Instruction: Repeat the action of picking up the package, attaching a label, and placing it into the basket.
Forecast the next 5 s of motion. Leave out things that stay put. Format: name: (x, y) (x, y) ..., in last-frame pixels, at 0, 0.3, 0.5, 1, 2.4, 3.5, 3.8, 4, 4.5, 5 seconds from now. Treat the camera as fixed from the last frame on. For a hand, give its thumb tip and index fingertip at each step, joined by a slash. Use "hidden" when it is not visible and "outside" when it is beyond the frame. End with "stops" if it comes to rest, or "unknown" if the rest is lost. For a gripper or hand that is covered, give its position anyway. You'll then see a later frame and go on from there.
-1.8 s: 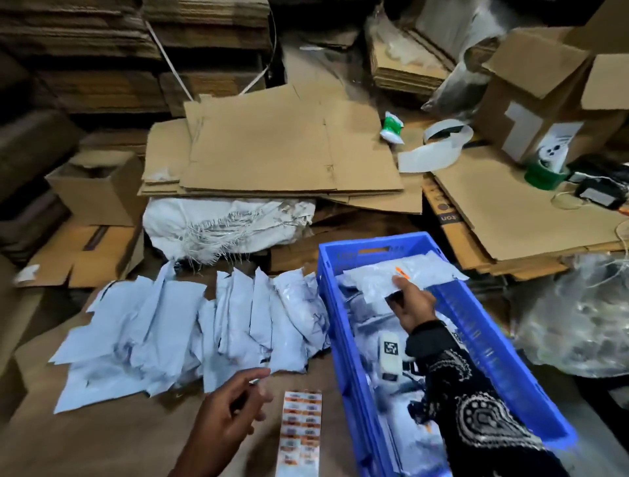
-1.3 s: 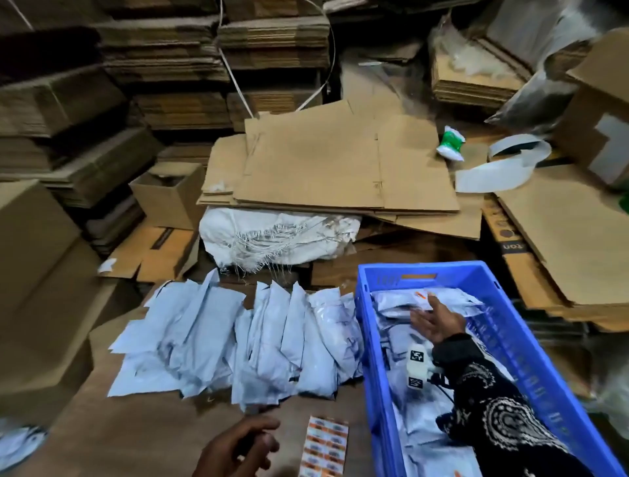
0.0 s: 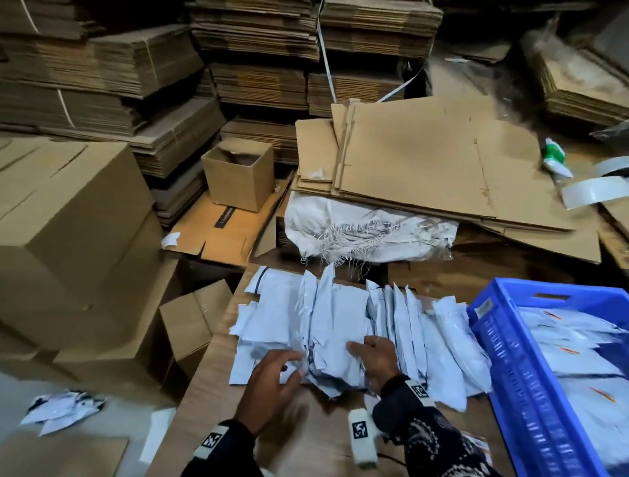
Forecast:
white poly mailer with black stripe: (344, 332) (382, 342) (394, 365) (417, 434) outside outside outside outside outside (365, 474)
strip of orange barcode labels: (479, 448) (479, 448) (479, 448) (479, 448) outside outside outside outside outside outside
left hand: (302, 369)/(304, 358) (339, 355)/(340, 344) (344, 337)/(379, 364) (392, 448)/(388, 427) outside outside outside outside outside outside
right hand: (344, 346)/(352, 355) (391, 363)/(394, 364) (434, 398)/(440, 393) (500, 446)/(506, 430) outside outside (472, 475)/(470, 475) (467, 476)/(468, 476) outside/(400, 472) (390, 475)/outside

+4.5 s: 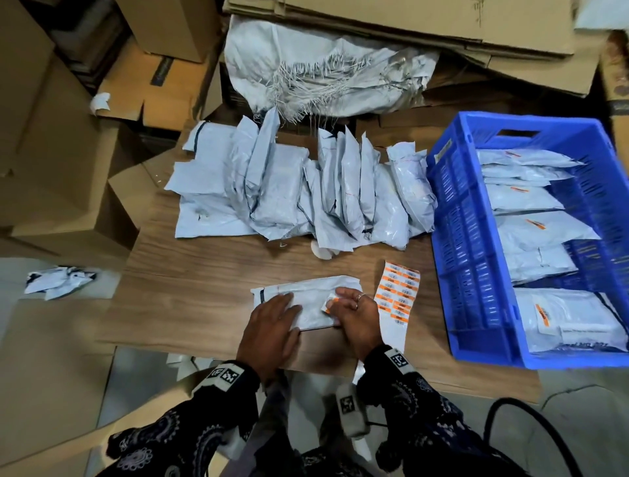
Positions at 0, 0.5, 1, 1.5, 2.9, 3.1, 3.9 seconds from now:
white poly mailer with black stripe: (308, 303) (308, 300) (308, 299) (310, 300) (586, 203) (545, 210) (545, 216)
orange barcode sticker: (332, 304) (331, 303) (330, 303) (329, 302) (621, 196) (570, 206) (557, 212)
left hand: (296, 332)/(298, 312) (303, 331)/(312, 305) (296, 340)/(316, 309) (306, 343)/(308, 310) unknown
right hand: (330, 303)/(336, 295) (327, 298)/(330, 302) (335, 294)/(345, 297) (353, 301)/(357, 299) (595, 205)/(595, 212) (546, 214)/(546, 224) (511, 180)/(517, 177)

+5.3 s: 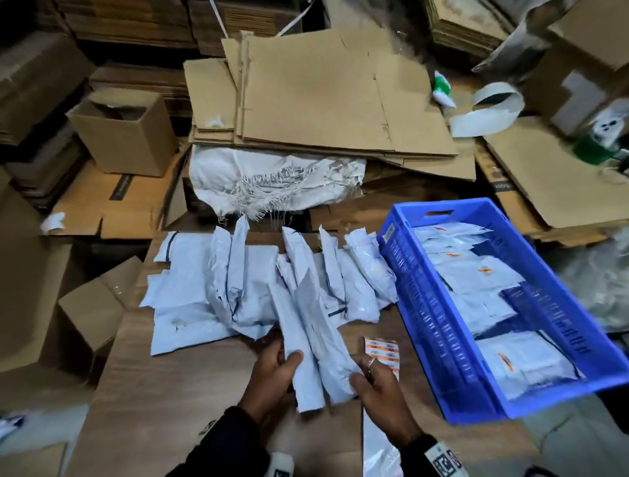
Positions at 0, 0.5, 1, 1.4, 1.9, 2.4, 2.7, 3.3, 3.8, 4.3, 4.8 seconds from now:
white poly mailer package: (326, 339) (347, 362) (324, 396) (324, 393) (311, 396) (306, 398) (307, 392) (310, 395) (309, 401) (315, 402) (318, 402)
flat white poly mailer package: (294, 339) (282, 369) (233, 409) stops
strip of orange barcode labels: (379, 411) (379, 411) (379, 411) (381, 405) (379, 410) (379, 403) (380, 405) (380, 411) (384, 399) stops
orange barcode sticker: hidden hidden hidden hidden hidden hidden hidden (394, 387) (317, 401) (305, 401) (309, 402)
left hand: (303, 351)/(302, 336) (272, 382)/(280, 363) (201, 409)/(187, 391) (307, 433)/(311, 408) (298, 448)/(301, 418) (332, 443)/(329, 416) (318, 449)/(312, 422) (310, 455)/(307, 426) (295, 462)/(294, 427) (294, 474)/(297, 436) outside/(297, 440)
right hand: (354, 379)/(339, 364) (350, 356)/(348, 354) (325, 400)/(328, 388) (345, 418)/(362, 431) (385, 399)/(387, 379) (396, 378)/(395, 381) (403, 372)/(400, 379) (392, 388)/(389, 384) (317, 399)/(318, 390) (308, 399)/(305, 396) (306, 392)/(312, 377)

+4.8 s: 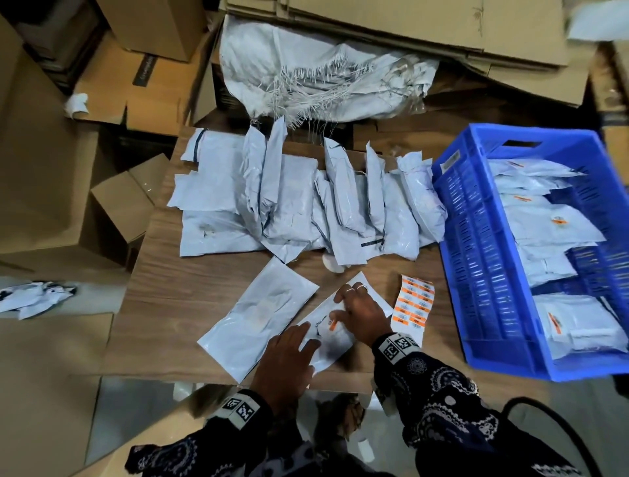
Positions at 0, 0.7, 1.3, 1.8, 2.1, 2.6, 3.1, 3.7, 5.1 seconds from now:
white poly mailer package: (336, 323) (341, 320) (358, 279) (467, 274) (532, 266) (513, 310) (575, 316) stops
flat white poly mailer package: (258, 318) (258, 318) (258, 318) (258, 318) (258, 318) (258, 318) (258, 318) (254, 315) (329, 322)
strip of orange barcode labels: (410, 323) (410, 323) (410, 323) (410, 323) (410, 323) (410, 323) (410, 323) (406, 348) (401, 351)
orange barcode sticker: (333, 325) (335, 322) (395, 286) (557, 280) outside (595, 320) (598, 320) stops
left hand: (310, 388)/(317, 355) (302, 395)/(318, 350) (366, 314)/(380, 297) (552, 281)/(596, 284) (608, 297)/(620, 281) (509, 325)/(518, 318) (447, 343)/(448, 337) (271, 363)/(252, 329) (378, 394)/(389, 360)
right hand: (330, 315)/(337, 301) (349, 301)/(342, 302) (419, 281)/(429, 258) (579, 265)/(565, 257) outside (594, 307)/(577, 305) (532, 282)/(519, 265) (394, 342)/(397, 343) (412, 337)/(414, 318)

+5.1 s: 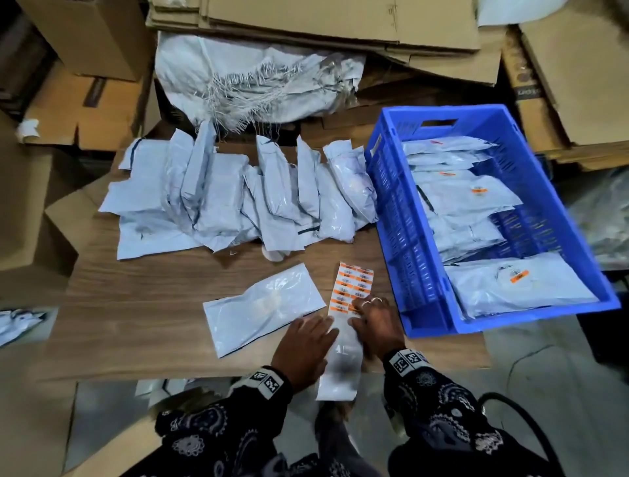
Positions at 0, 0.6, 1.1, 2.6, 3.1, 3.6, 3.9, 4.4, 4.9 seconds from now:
strip of orange barcode labels: (345, 331) (344, 332) (344, 330) (344, 333) (345, 313) stops
orange barcode sticker: hidden hidden hidden (348, 317) (288, 324) (278, 306) stops
left hand: (318, 374)/(329, 340) (326, 364)/(330, 346) (329, 319)/(329, 298) (310, 335)/(308, 335) (276, 326)/(265, 319) (243, 358)/(249, 324) (242, 349)/(251, 325) (236, 362)/(257, 321) (232, 367)/(247, 335)
right hand: (350, 316)/(354, 298) (355, 305)/(355, 304) (355, 307)/(352, 304) (353, 315)/(353, 315) (283, 318)/(288, 329) (270, 302)/(275, 310) (268, 299)/(275, 306) (271, 295)/(288, 305) (272, 292)/(288, 302)

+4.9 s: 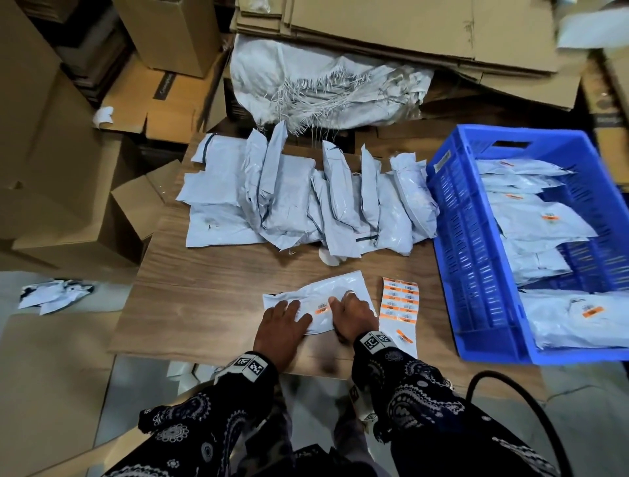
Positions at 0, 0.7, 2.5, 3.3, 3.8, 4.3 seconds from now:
flat white poly mailer package: (318, 304) (323, 306) (511, 214) (531, 215) stops
orange barcode sticker: (321, 309) (324, 304) hidden (532, 211) stops
left hand: (285, 363)/(300, 334) (297, 325)/(307, 287) (448, 315)/(451, 304) unknown
right hand: (330, 295)/(342, 307) (346, 312)/(351, 316) (527, 205)/(517, 196) unknown

